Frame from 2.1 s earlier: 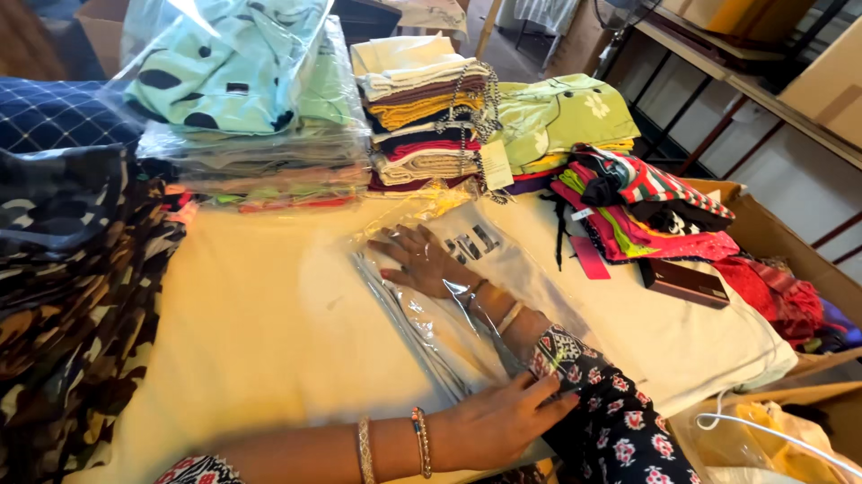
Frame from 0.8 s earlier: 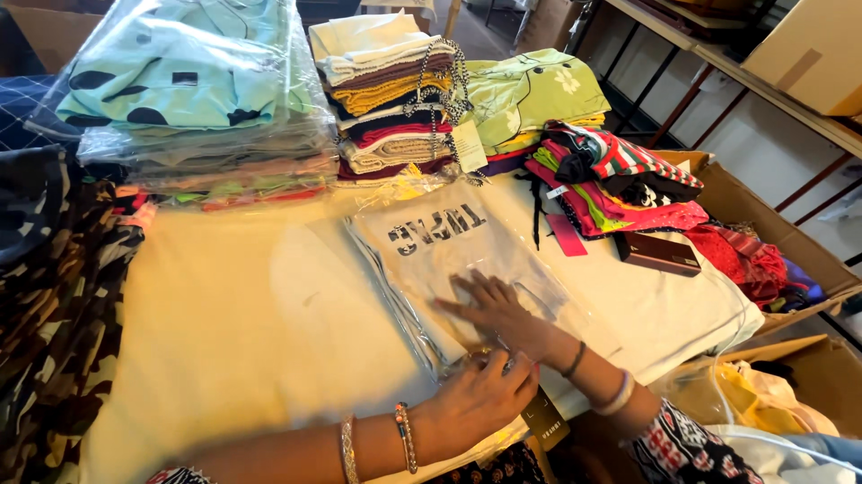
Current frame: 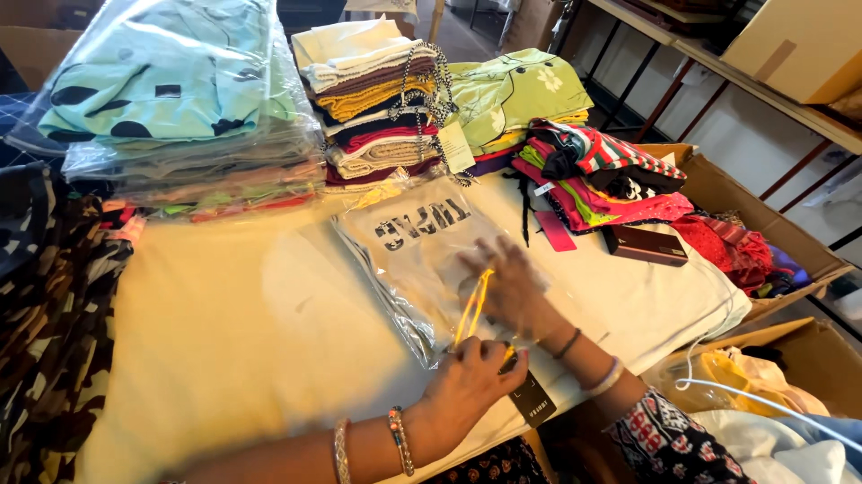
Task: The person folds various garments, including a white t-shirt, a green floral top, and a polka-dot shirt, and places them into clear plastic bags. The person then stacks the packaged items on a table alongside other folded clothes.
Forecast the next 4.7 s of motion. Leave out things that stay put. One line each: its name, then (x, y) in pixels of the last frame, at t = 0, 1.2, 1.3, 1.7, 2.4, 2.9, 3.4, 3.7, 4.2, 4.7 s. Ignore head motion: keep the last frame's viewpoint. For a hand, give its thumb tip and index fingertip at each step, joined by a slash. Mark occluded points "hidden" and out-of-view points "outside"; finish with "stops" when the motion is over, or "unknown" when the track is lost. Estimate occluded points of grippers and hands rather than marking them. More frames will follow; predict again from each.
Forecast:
white TUPAC t-shirt: (438, 269) (447, 267) (448, 271) (449, 289) (449, 286) (452, 289) (459, 287) (455, 285) (444, 283) (444, 288)
clear plastic bag: (447, 285) (458, 291) (460, 291) (459, 305) (451, 306) (459, 304) (469, 305) (465, 303) (455, 302) (457, 307)
left hand: (481, 384)/(520, 353) (473, 427)/(524, 382) (488, 427)/(528, 388) (523, 450)/(557, 425) (511, 436)/(541, 413) (514, 437)/(536, 406) (343, 239)/(340, 219) (337, 242)/(328, 238) (328, 229)/(321, 224) (431, 289)/(425, 248)
right hand: (465, 308)/(457, 263) (450, 336)/(422, 290) (459, 345)/(434, 313) (436, 294)/(423, 266) (438, 228)/(426, 209) (431, 224)/(447, 191) (411, 278)/(390, 269) (400, 310)/(378, 288) (385, 309)/(360, 270) (444, 242)/(454, 206)

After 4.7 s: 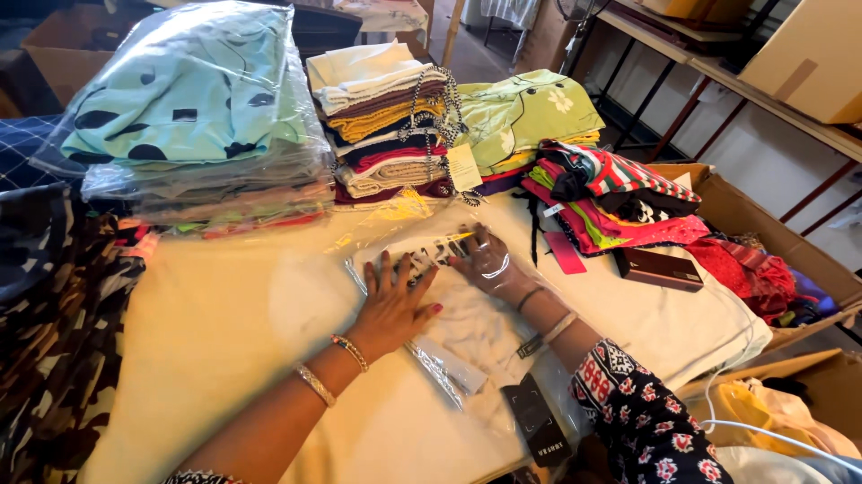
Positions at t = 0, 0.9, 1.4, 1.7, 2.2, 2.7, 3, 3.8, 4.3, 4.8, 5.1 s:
white TUPAC t-shirt: (451, 309) (455, 307) (444, 302) (449, 308) (456, 307) (476, 314) (478, 319) (469, 308) stops
clear plastic bag: (463, 329) (468, 324) (457, 323) (463, 327) (469, 330) (486, 341) (489, 342) (481, 332) (485, 325) (478, 337) (481, 338)
left hand: (438, 310)/(432, 268) (508, 482)/(513, 479) outside/(518, 483) outside (470, 353)/(462, 353) (403, 290)/(397, 268) (392, 320)/(392, 288) (521, 445)/(516, 370) (510, 412)/(505, 401) (487, 361)/(478, 358) (436, 364)/(453, 312)
right hand: (452, 261)/(463, 226) (519, 373)/(503, 318) (507, 348)/(490, 303) (516, 352)/(521, 293) (519, 368)/(527, 314) (498, 424)/(475, 390) outside/(484, 455) (544, 379)/(533, 356) (534, 371)/(514, 340) (557, 379)/(558, 337) (547, 416)/(551, 368)

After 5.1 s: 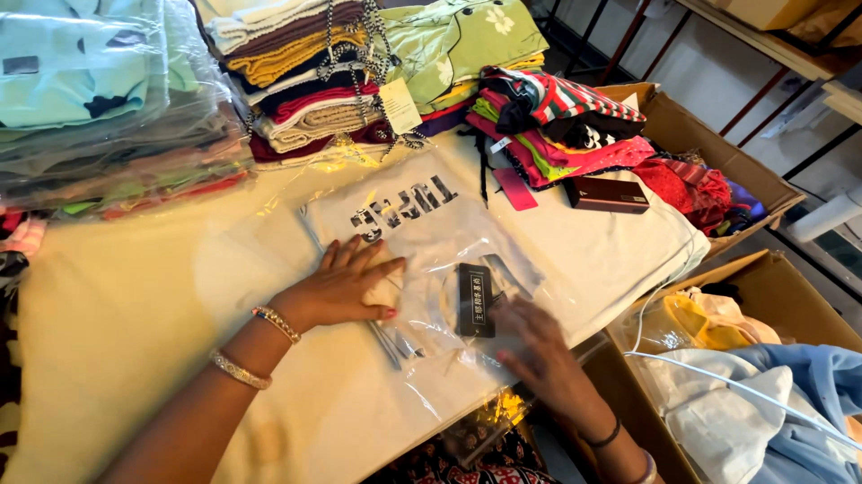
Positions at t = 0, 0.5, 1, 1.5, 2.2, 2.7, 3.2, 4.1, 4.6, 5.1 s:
clear plastic bag: (434, 282) (434, 289) (433, 285) (422, 282) (421, 277) (417, 274) (423, 274) (419, 272) (422, 281) (429, 286)
left hand: (390, 314)/(402, 260) (375, 275)/(377, 269) (377, 271)/(377, 262) (415, 335)/(420, 269) (423, 342)/(425, 283) (448, 437)/(486, 374) (458, 424)/(452, 409) (461, 439)/(453, 425) (441, 377)/(466, 328) (432, 399)/(425, 339)
right hand: (503, 347)/(502, 302) (420, 371)/(404, 328) (409, 376)/(396, 357) (497, 342)/(488, 317) (516, 321)/(515, 285) (494, 315)/(505, 268) (469, 348)/(461, 289) (457, 332)/(434, 272) (590, 321)/(574, 323) (526, 268)/(534, 241)

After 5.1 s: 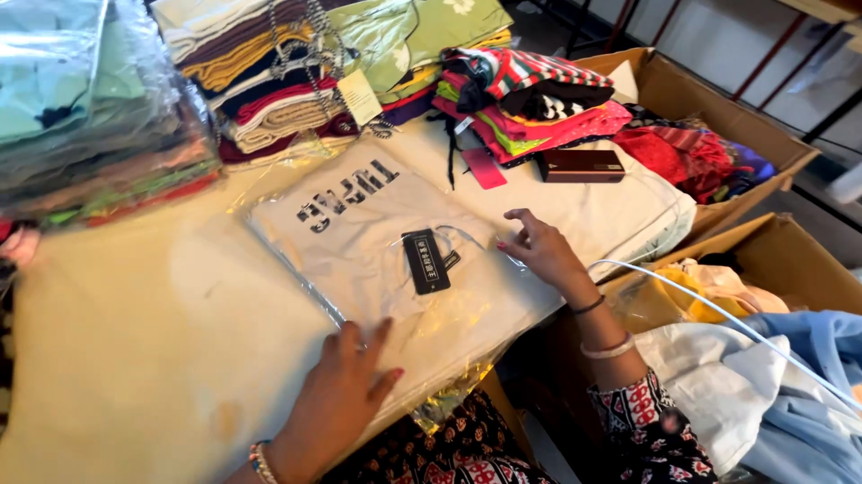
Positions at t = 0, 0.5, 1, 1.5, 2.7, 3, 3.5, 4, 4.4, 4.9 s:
white TUPAC t-shirt: (374, 242) (388, 244) (401, 271) (411, 276) (406, 280) (407, 286) (412, 279) (405, 276) (404, 281) (389, 293)
clear plastic bag: (397, 269) (407, 269) (416, 296) (424, 300) (408, 283) (409, 291) (414, 283) (410, 281) (411, 283) (398, 292)
left hand: (397, 376)/(388, 319) (401, 365)/(369, 327) (395, 415)/(379, 382) (399, 411)/(391, 368) (331, 404)/(339, 387) (348, 447)/(359, 429) (473, 404)/(505, 351) (473, 414)/(507, 347) (462, 406)/(504, 355) (422, 236)/(416, 217)
right hand: (500, 246)/(508, 219) (515, 239)/(503, 237) (541, 300)/(523, 284) (544, 309)/(523, 288) (551, 304)/(538, 289) (546, 338)/(535, 326) (551, 315)/(544, 298) (551, 313)/(555, 306) (544, 319)/(546, 295) (504, 353)/(474, 330)

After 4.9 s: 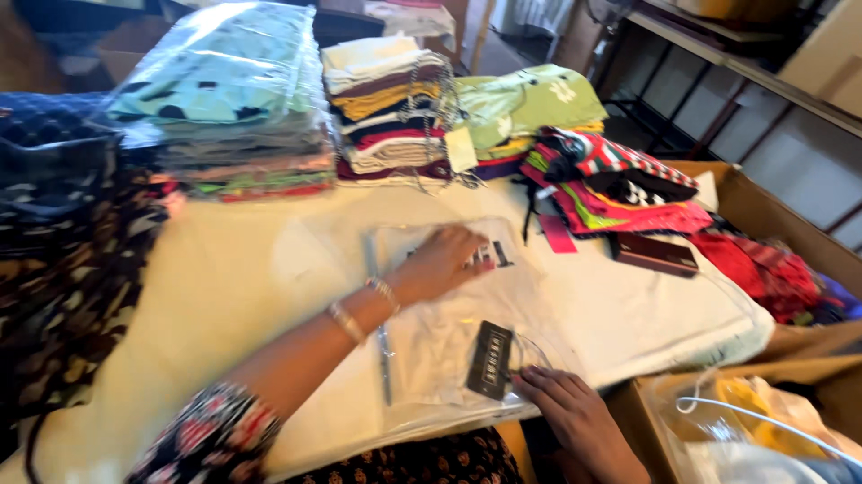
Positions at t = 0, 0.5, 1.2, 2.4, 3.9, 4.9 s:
white TUPAC t-shirt: (451, 316) (475, 305) (439, 287) hidden (258, 52) (250, 63)
clear plastic bag: (455, 320) (480, 313) (441, 289) hidden (257, 51) (251, 64)
empty clear plastic bag: hidden hidden hidden (368, 245) (368, 245) (426, 274)
left hand: (491, 273)/(487, 257) (441, 223)/(439, 196) (320, 101)/(312, 107) (315, 103)/(296, 83) (174, 83)/(174, 66) (350, 89)/(347, 75)
right hand: (542, 409)/(518, 376) (567, 331)/(549, 312) (505, 289)/(489, 253) unknown

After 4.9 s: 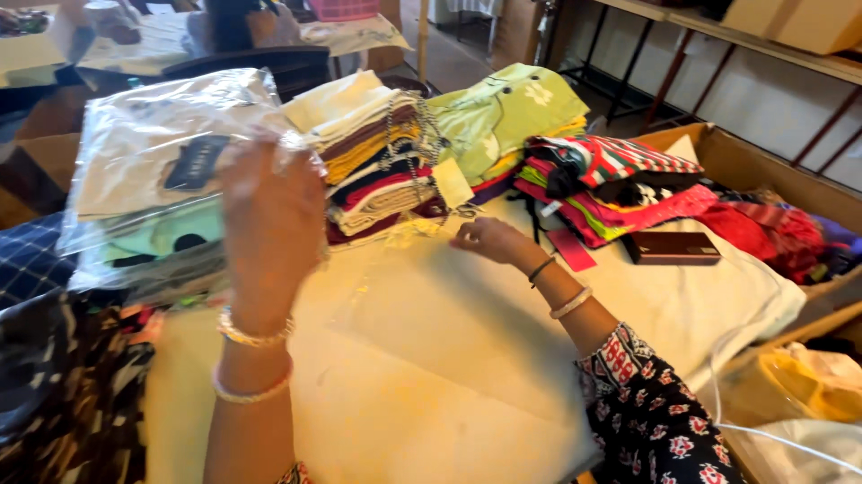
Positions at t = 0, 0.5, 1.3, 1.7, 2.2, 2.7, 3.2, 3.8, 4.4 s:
empty clear plastic bag: (438, 329) (444, 325) (450, 340) (442, 339) (447, 339) (437, 341) (437, 345) (407, 334) (441, 315)
left hand: (318, 175)/(310, 159) (473, 307)/(467, 282) (448, 299)/(450, 274) (366, 215)/(355, 163) (291, 195)/(258, 156) (289, 181)/(281, 158) (227, 145)/(192, 129) (401, 135)/(388, 125) (533, 187)/(522, 175)
right hand: (452, 244)/(462, 238) (461, 259)/(470, 255) (473, 265)/(497, 273) (476, 269)/(496, 275) (478, 271)/(496, 277) (477, 272)/(493, 279) (473, 277)/(488, 282) (467, 279)/(485, 281) (484, 240)/(480, 240)

